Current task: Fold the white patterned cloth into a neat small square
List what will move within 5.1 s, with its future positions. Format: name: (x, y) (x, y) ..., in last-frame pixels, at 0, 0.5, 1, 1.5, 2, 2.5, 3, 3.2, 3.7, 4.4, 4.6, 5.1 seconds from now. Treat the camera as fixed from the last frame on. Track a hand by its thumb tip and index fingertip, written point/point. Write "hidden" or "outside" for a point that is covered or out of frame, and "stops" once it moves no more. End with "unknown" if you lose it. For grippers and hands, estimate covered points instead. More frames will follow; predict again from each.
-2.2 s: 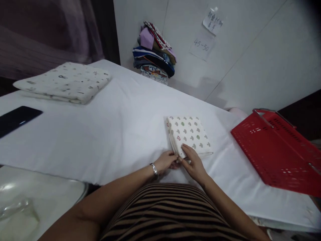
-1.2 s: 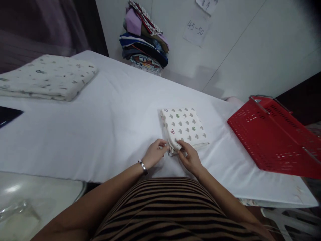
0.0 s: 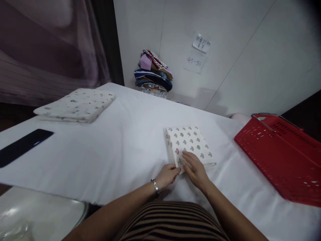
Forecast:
small folded white mushroom-print cloth: (190, 147) (188, 148) (188, 147) (186, 150) (188, 150) (178, 137) (179, 136) stops
left hand: (181, 169)/(177, 175) (180, 170)/(177, 176) (180, 170)/(177, 176) (169, 150)/(168, 151) (175, 134)/(167, 132) (168, 121)/(161, 118) (162, 138)/(157, 135) (165, 140)/(163, 135) (192, 156)/(196, 154) (192, 154)/(194, 152) stops
right hand: (185, 164)/(181, 156) (169, 133)/(169, 127) (167, 133)/(167, 128) (194, 133)/(195, 127) (198, 135)/(197, 139) (194, 131)/(193, 133) (199, 150)/(199, 147) (203, 155)/(201, 156) (201, 158)/(200, 158) (198, 157)/(197, 154) stops

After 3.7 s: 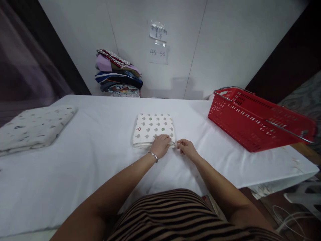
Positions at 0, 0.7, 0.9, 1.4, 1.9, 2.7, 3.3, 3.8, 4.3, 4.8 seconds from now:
left hand: (169, 145)/(172, 142) (169, 144)/(171, 141) (169, 143)/(171, 141) (170, 142)/(172, 142) (169, 146)/(169, 146) (175, 155)/(175, 146) (174, 156)/(176, 149) (173, 156)/(176, 148) (171, 157)/(173, 147) (142, 139)/(140, 134)

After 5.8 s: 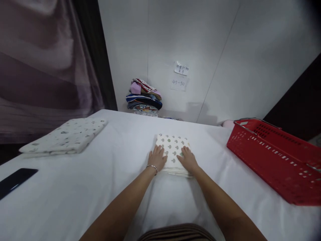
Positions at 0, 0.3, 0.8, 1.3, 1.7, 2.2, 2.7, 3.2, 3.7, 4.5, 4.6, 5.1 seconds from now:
small folded white mushroom-print cloth: (174, 153) (173, 154) (172, 155) (173, 155) (173, 155) (187, 161) stops
left hand: (166, 156)/(164, 149) (165, 156)/(163, 149) (164, 151)/(162, 145) (165, 152)/(163, 145) (160, 147)/(154, 148) (181, 168)/(180, 168) (168, 165)/(165, 161) (164, 158)/(167, 154) (163, 158)/(166, 153) (163, 157)/(170, 155) (163, 156)/(170, 155) (165, 160)/(165, 162)
right hand: (177, 156)/(180, 148) (178, 156)/(181, 149) (174, 145)/(179, 139) (176, 143)/(180, 138) (187, 151)/(192, 148) (200, 154)/(201, 148) (179, 170)/(177, 159) (187, 181)/(180, 169) (187, 181)/(182, 169) (181, 173)/(177, 162) (178, 169)/(174, 158) (179, 162)/(173, 155)

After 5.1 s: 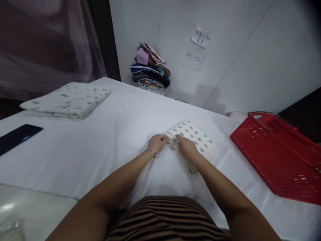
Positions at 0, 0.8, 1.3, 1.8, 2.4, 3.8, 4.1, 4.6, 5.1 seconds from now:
left hand: (166, 139)/(166, 141) (177, 149)/(179, 146) (167, 142)/(170, 140) (170, 142)/(170, 140) (175, 140)/(175, 142) unknown
right hand: (181, 143)/(176, 136) (180, 153)/(177, 142) (184, 149)/(179, 140) (186, 148)/(180, 138) (186, 147)/(181, 137) (180, 137)/(178, 132) (180, 128)/(180, 125) (181, 126)/(182, 123) (183, 128)/(184, 124)

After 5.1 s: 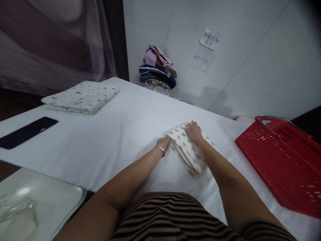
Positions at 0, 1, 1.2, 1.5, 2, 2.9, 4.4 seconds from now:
left hand: (173, 138)/(169, 141) (187, 150)/(182, 151) (184, 150)/(181, 151) (185, 151)/(180, 152) (183, 151)/(183, 152) (181, 153)/(183, 152) (178, 157)/(177, 157)
right hand: (186, 129)/(187, 125) (189, 160)/(189, 147) (189, 162)/(189, 148) (191, 160)/(189, 151) (192, 158)/(190, 148) (193, 157)/(189, 148) (180, 150)/(178, 140)

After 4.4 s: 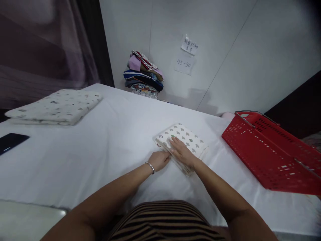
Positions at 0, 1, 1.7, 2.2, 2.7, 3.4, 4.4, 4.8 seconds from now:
small folded white mushroom-print cloth: (181, 145) (180, 146) (180, 146) (181, 147) (179, 147) (181, 146) (166, 140) (165, 140)
left hand: (169, 158)/(169, 159) (172, 151)/(167, 160) (171, 153)/(168, 160) (170, 146)/(171, 138) (171, 150)/(170, 142) (165, 137)/(161, 132) (158, 146)/(156, 138) (150, 138)/(145, 133)
right hand: (171, 152)/(168, 142) (180, 144)/(180, 137) (162, 143)/(161, 135) (165, 143)/(162, 135) (189, 147)/(190, 140) (201, 147)/(208, 142) (168, 150)/(171, 141) (182, 137)/(184, 130)

